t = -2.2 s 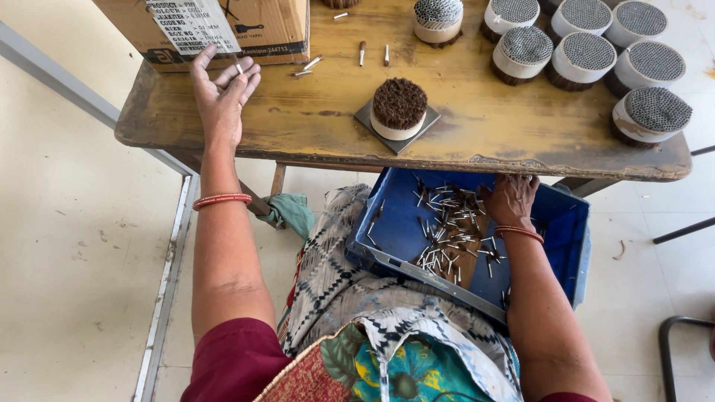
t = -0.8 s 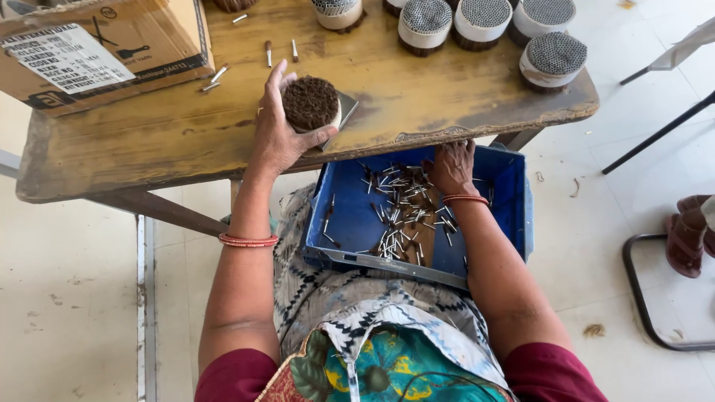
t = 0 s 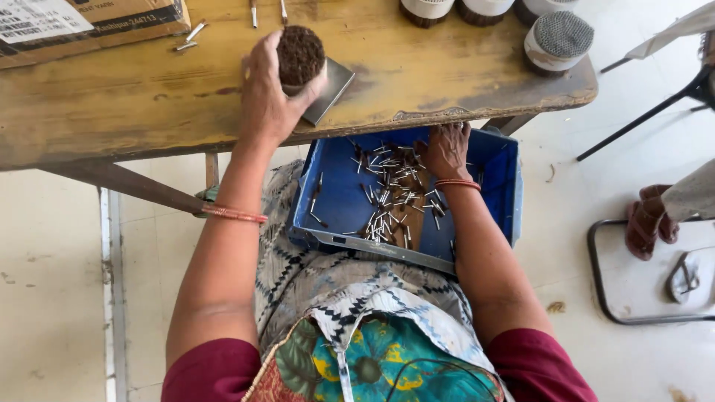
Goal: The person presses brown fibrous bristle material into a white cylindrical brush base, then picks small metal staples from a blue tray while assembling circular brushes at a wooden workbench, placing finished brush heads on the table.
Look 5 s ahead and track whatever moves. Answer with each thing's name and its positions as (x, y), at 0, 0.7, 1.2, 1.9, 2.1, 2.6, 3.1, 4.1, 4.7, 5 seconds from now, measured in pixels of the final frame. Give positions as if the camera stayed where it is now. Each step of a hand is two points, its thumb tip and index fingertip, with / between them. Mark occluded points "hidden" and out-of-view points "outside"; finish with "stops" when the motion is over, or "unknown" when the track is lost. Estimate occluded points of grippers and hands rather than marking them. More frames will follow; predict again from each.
round bristle bundle in cream band: (299, 60) (312, 59) (302, 78) (303, 76) (314, 75) (303, 72) (302, 53) (308, 74) (305, 80) (292, 33)
left hand: (328, 80)/(280, 32) (327, 74)/(280, 15) (327, 99)/(268, 31) (329, 99)/(267, 37) (341, 104)/(299, 42) (328, 96)/(269, 33) (323, 77)/(273, 30) (335, 100)/(296, 45) (332, 105)/(277, 39) (327, 63)/outside

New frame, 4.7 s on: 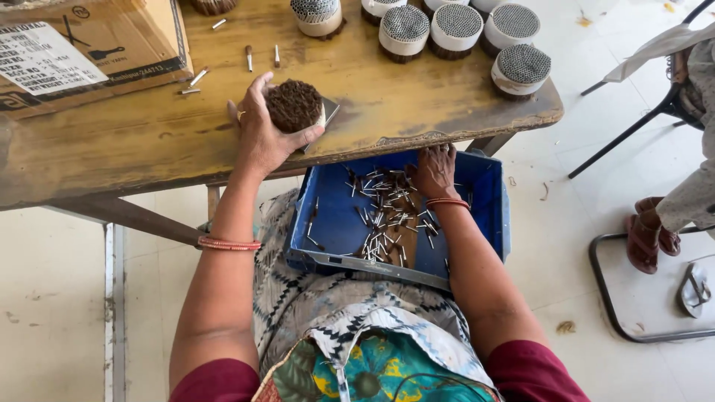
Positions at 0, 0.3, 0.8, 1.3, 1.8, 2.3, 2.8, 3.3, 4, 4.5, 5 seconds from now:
round bristle bundle in cream band: (295, 108) (280, 68) (304, 104) (292, 112) (290, 99) (280, 73) (294, 100) (310, 87) (443, 82) (463, 65) (463, 65)
round bristle bundle in white paper band: (521, 70) (521, 70) (521, 70) (521, 70) (521, 70) (521, 70) (521, 70) (521, 70) (521, 70) (521, 70) (474, 90)
left hand: (320, 129)/(267, 74) (313, 93)/(251, 41) (329, 128)/(290, 76) (320, 130)/(266, 81) (312, 111)/(263, 74) (312, 97)/(251, 43) (319, 121)/(278, 78) (324, 101)/(292, 60) (443, 86)/(428, 46) (516, 85)/(580, 47) (488, 133)/(464, 57)
right hand: (405, 167)/(422, 143) (408, 166)/(424, 141) (407, 167)/(422, 143) (406, 168)/(422, 142) (403, 166)/(419, 141) (405, 169)/(421, 142) (405, 168)/(422, 144) (406, 168)/(423, 140) (415, 164)/(419, 141) (417, 156)/(424, 130) (411, 153)/(419, 127)

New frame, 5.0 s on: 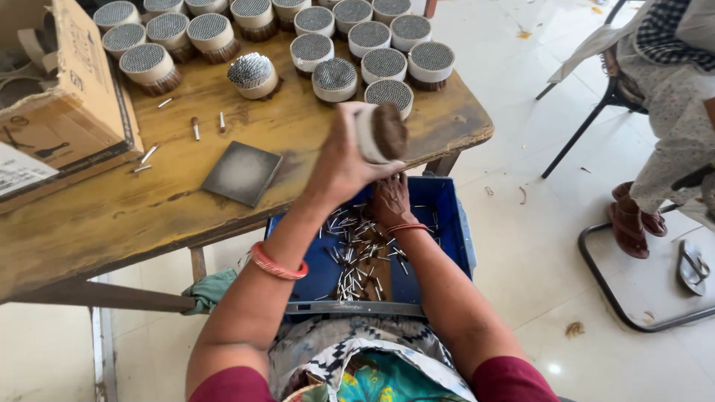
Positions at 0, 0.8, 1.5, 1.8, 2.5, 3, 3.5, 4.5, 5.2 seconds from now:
round bristle bundle in white paper band: (381, 133) (234, 162) (225, 159) (233, 163) (233, 146) (232, 163) (234, 168) (231, 148) (236, 153)
left hand: (406, 167)/(365, 107) (257, 173)/(214, 140) (243, 161)/(203, 137) (255, 175)/(218, 140) (247, 157)/(201, 128) (261, 177)/(209, 134) (257, 182)/(198, 142) (260, 171)/(210, 121) (265, 170)/(219, 126)
right hand: (366, 189)/(368, 164) (364, 203)/(373, 175) (364, 202)/(372, 174) (365, 200)/(373, 175) (367, 200)/(376, 177) (363, 202)/(371, 174) (364, 202)/(375, 177) (365, 199)/(375, 173) (363, 199)/(373, 170)

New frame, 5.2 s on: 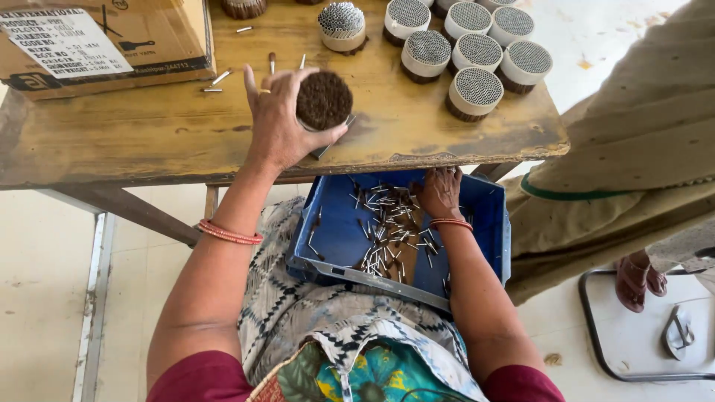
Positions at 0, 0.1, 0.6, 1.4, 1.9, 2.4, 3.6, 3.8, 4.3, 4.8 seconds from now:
round bristle bundle in white paper band: (323, 102) (308, 66) (319, 110) (314, 100) (307, 96) (296, 62) (311, 110) (311, 98) (313, 113) (306, 103)
left hand: (348, 128)/(314, 69) (343, 106)/(300, 42) (340, 138)/(295, 85) (336, 125)/(293, 75) (331, 118)/(289, 74) (332, 103)/(283, 48) (334, 134)/(291, 82) (342, 126)/(298, 66) (336, 134)/(289, 79) (324, 118)/(280, 74)

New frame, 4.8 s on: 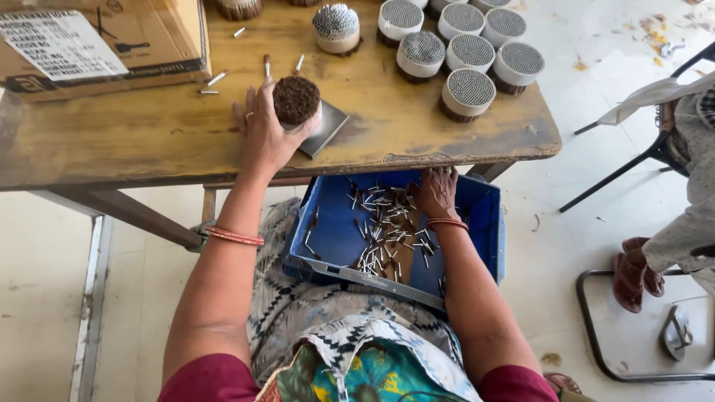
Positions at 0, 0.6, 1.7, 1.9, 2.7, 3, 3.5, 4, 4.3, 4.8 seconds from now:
round bristle bundle in white paper band: (297, 104) (294, 85) (302, 113) (304, 106) (295, 89) (289, 100) (284, 88) (303, 110) (291, 89) (303, 109)
left hand: (315, 118)/(270, 76) (322, 111)/(278, 63) (327, 136)/(286, 84) (330, 129)/(293, 72) (325, 117)/(277, 58) (313, 119)/(269, 76) (321, 114)/(277, 66) (326, 135)/(286, 84) (317, 108)/(271, 62) (325, 129)/(284, 81)

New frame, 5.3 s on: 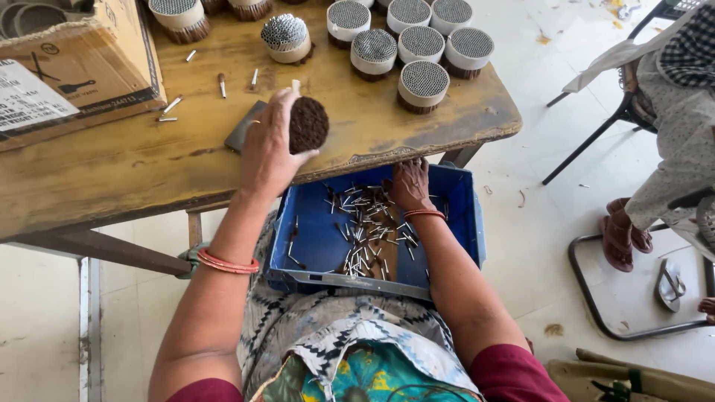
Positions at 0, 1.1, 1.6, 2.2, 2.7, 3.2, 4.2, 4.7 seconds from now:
round bristle bundle in white paper band: (305, 124) (333, 194) (337, 195) (344, 197) (342, 187) (344, 196) stops
left hand: (320, 154)/(293, 89) (339, 220)/(320, 184) (335, 216)/(329, 191) (336, 218)/(330, 203) (343, 206)/(327, 195) (349, 215)/(347, 187) (314, 206)/(322, 190) (345, 209)/(336, 197)
right hand: (383, 183)/(396, 155) (339, 209)/(317, 209) (364, 189)/(329, 188) (364, 213)/(330, 174) (354, 223)/(339, 164) (351, 235)/(329, 162) (339, 238)/(342, 157) (332, 231)/(337, 159)

